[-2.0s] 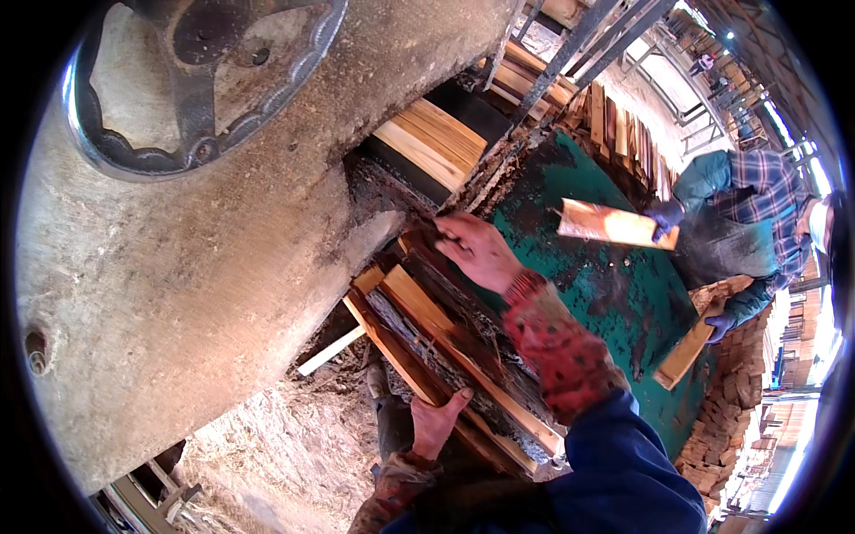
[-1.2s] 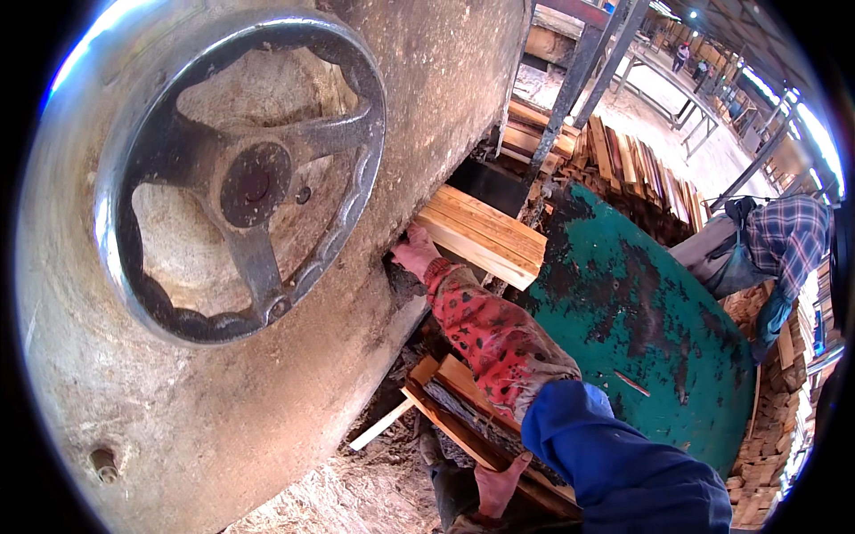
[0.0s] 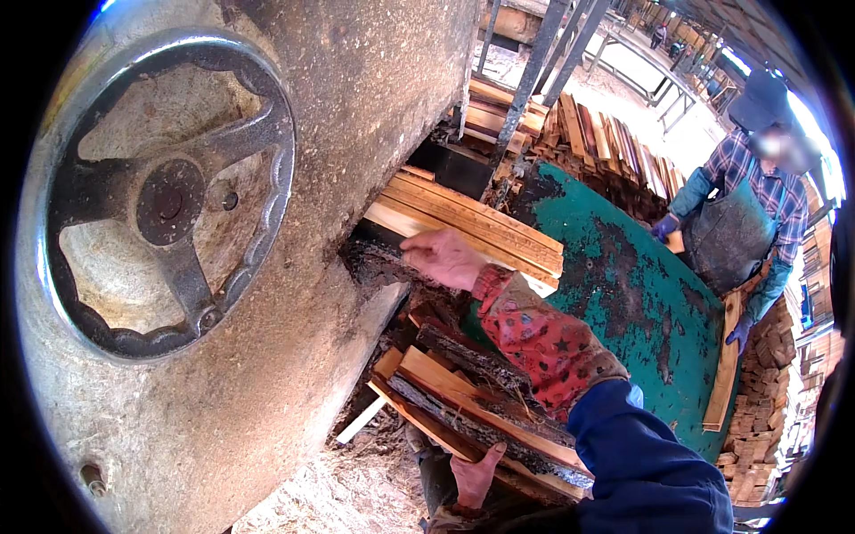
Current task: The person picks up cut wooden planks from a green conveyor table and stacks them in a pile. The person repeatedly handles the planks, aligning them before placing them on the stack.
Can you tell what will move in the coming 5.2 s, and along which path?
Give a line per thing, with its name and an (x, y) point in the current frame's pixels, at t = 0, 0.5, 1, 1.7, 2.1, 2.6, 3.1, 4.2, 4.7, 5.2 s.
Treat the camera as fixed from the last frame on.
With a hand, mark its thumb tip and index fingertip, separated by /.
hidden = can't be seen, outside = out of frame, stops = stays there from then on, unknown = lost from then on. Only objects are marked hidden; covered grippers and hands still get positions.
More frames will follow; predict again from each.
bundle of bark-covered slabs: (474, 421) (477, 416) (481, 414) (488, 414) (491, 416) (491, 425) (487, 427) (491, 416) stops
thin reddish bark slab: (421, 174) (420, 175) (439, 183) (471, 175) (521, 198) (541, 363) (534, 411) (518, 392) (521, 397) (526, 402)
dark rough bark slab: hidden hidden hidden hidden hidden (452, 214) (452, 214) (446, 209) (466, 207) (549, 261)
left hand: (503, 443)/(486, 434) (505, 444)/(487, 435) (502, 445)/(485, 436) (504, 443)/(489, 436) (499, 443)/(480, 430) (486, 442)/(461, 427) (484, 439)/(463, 427) (500, 437)/(480, 426) (497, 440)/(478, 429) (492, 441)/(476, 430)
right hand: (406, 257)/(405, 247) (416, 180)/(426, 179) (443, 183)/(456, 190) (500, 197)/(505, 180) (592, 228)/(599, 216) (617, 418)/(624, 403) (603, 446)/(607, 423) (479, 218)/(483, 231) (519, 229)/(523, 235) (608, 335)/(606, 330)

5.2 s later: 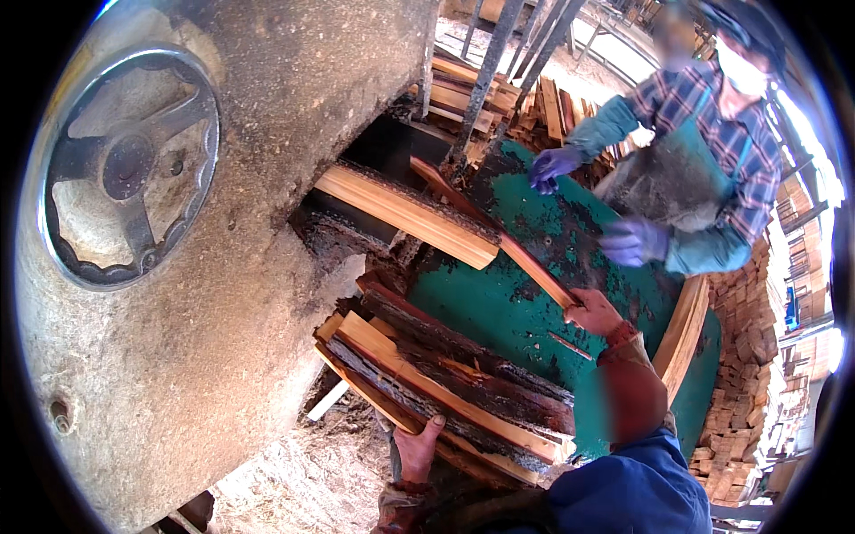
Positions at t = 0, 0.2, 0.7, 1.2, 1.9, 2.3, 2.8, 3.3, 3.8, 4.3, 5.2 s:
dark rough bark slab: (497, 234) (521, 255) (484, 346) (459, 387) (432, 382) (425, 381) (409, 388) (423, 384) (427, 382) stops
pale-faced bark slab: hidden hidden hidden hidden hidden hidden hidden (392, 176) (392, 176) (392, 176) (479, 201)
right hand: (567, 315)/(566, 310) (585, 339)/(584, 330) (588, 426)/(592, 397) (552, 461)/(564, 429) (516, 455)/(522, 419) (514, 448)/(519, 413) (516, 447)/(523, 411) (514, 446)/(521, 410) (519, 438)/(522, 407) (474, 199)/(484, 186) (554, 243)/(559, 240)

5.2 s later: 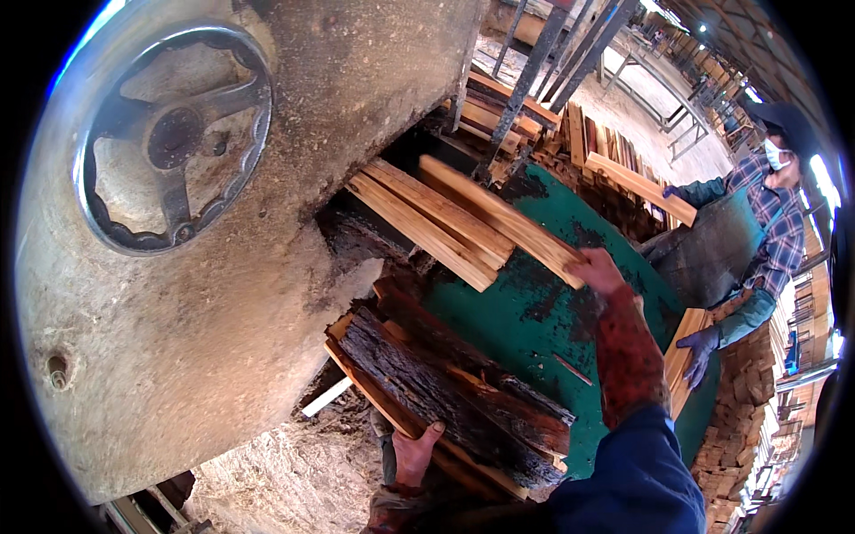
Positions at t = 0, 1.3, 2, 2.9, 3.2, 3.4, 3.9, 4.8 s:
bundle of bark-covered slabs: (448, 394) (442, 394) (443, 399) (443, 398) (440, 399) (441, 397) (435, 405) (439, 467)
dark rough bark slab: (434, 390) (430, 401) (430, 402) (435, 407) (436, 407) (437, 406) hidden hidden
pale-faced bark slab: (501, 220) (468, 389) (468, 389) (473, 393) (471, 396) (471, 392) hidden hidden
pale plank with dark knot: (421, 234) (421, 234) (484, 289) (492, 363) (493, 367) (491, 368) (489, 388) (478, 471)
left hand: (440, 422)/(427, 413) (434, 420)/(424, 415) (434, 421)/(423, 412) (425, 417)/(412, 409) (415, 429)/(409, 417) (413, 426)/(416, 419) (393, 427)/(406, 416) (378, 458)/(392, 448)
right hand: (566, 268)/(570, 265) (540, 362)/(545, 332) (496, 270)/(506, 290) (496, 392)/(497, 346) (502, 367)/(504, 356) (497, 365)/(503, 361) (493, 412)/(502, 411) (463, 511)/(473, 483)

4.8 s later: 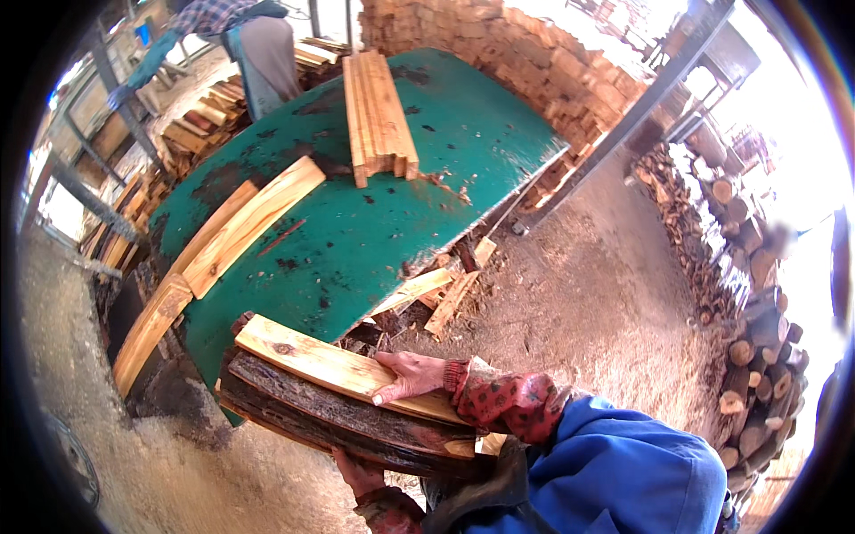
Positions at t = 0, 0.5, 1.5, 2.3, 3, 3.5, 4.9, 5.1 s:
bundle of bark-covered slabs: (347, 398) (502, 333) (655, 232) (702, 231) (718, 224) (732, 243) (726, 261) (726, 261)
pale plank with dark knot: (341, 370) (495, 303) (666, 233) (708, 236) (723, 231) (736, 248) (730, 272) (729, 271)
left hand: (328, 447)/(339, 427) (443, 389)/(443, 370) (613, 240)/(604, 244) (672, 234)/(665, 234) (696, 222)/(692, 226) (712, 237)/(708, 240) (716, 266)/(709, 256) (715, 265)/(708, 257)
right hand: (375, 403)/(377, 370) (537, 351)/(512, 323) (666, 263)/(654, 261) (711, 251)/(700, 255) (724, 239)/(717, 246) (737, 254)/(728, 260) (715, 275)/(721, 282) (715, 275)/(721, 281)

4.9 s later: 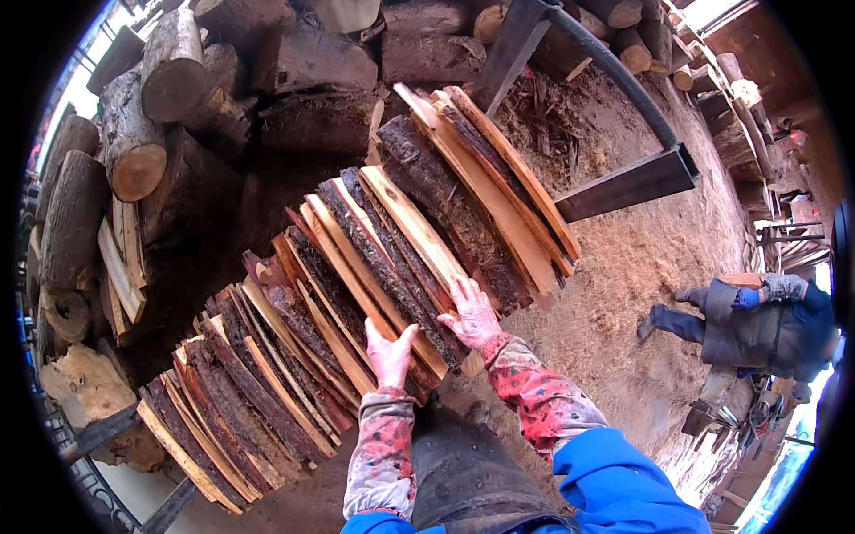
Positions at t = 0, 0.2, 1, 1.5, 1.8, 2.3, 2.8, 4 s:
bundle of bark-covered slabs: (385, 270) (383, 267) (405, 276) stops
pale plank with dark knot: (414, 230) (411, 231) (426, 244) stops
left hand: (414, 325)/(370, 316) (410, 329)/(373, 318) (416, 391)/(401, 389) (462, 426)/(449, 423) (463, 457)/(450, 446) (419, 343)/(413, 348) (420, 327)/(409, 327) (404, 333)/(389, 334)
right hand: (439, 318)/(452, 275) (439, 320)/(451, 277) (493, 434)/(502, 419) (510, 457)/(515, 447) (520, 481)/(520, 481) (510, 502)/(507, 502) (524, 493)/(523, 489) (521, 490)/(520, 487)

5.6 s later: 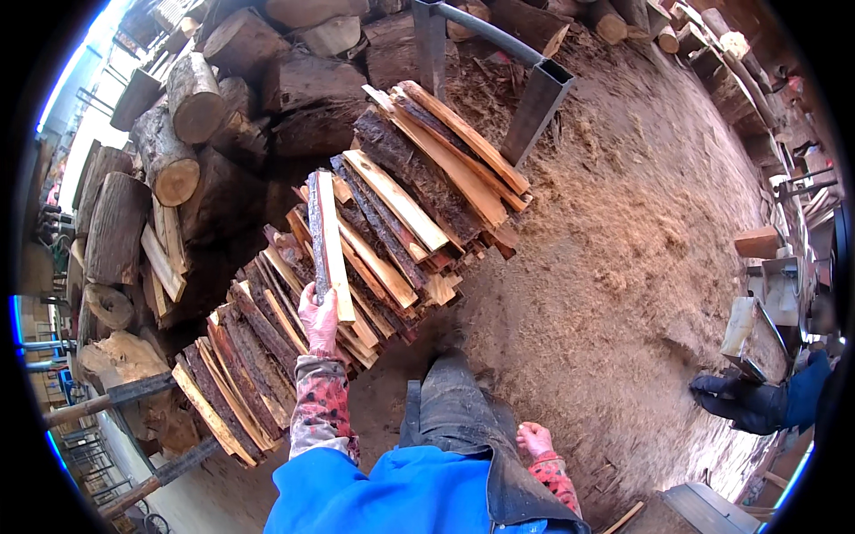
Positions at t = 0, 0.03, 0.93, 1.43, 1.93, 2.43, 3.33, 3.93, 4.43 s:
narrow bark-edged plank: (329, 246) (329, 246) (472, 299) (515, 368) (538, 377) (551, 416) (549, 442) (567, 434) (579, 442)
left hand: (330, 290)/(319, 281) (329, 291)/(319, 282) (377, 346)/(387, 307) (426, 311)/(438, 298) (502, 311)/(510, 280) (593, 383)/(597, 360) (589, 363)/(587, 360) (603, 347)/(600, 348) (637, 385)/(632, 388)
right hand: (520, 428)/(522, 424) (520, 428)/(522, 423) (593, 365)/(587, 356) (614, 391)/(612, 386) (579, 446)/(579, 442) (541, 471)/(538, 467) (547, 510)/(540, 504) (570, 509)/(565, 503) (552, 507)/(549, 505)

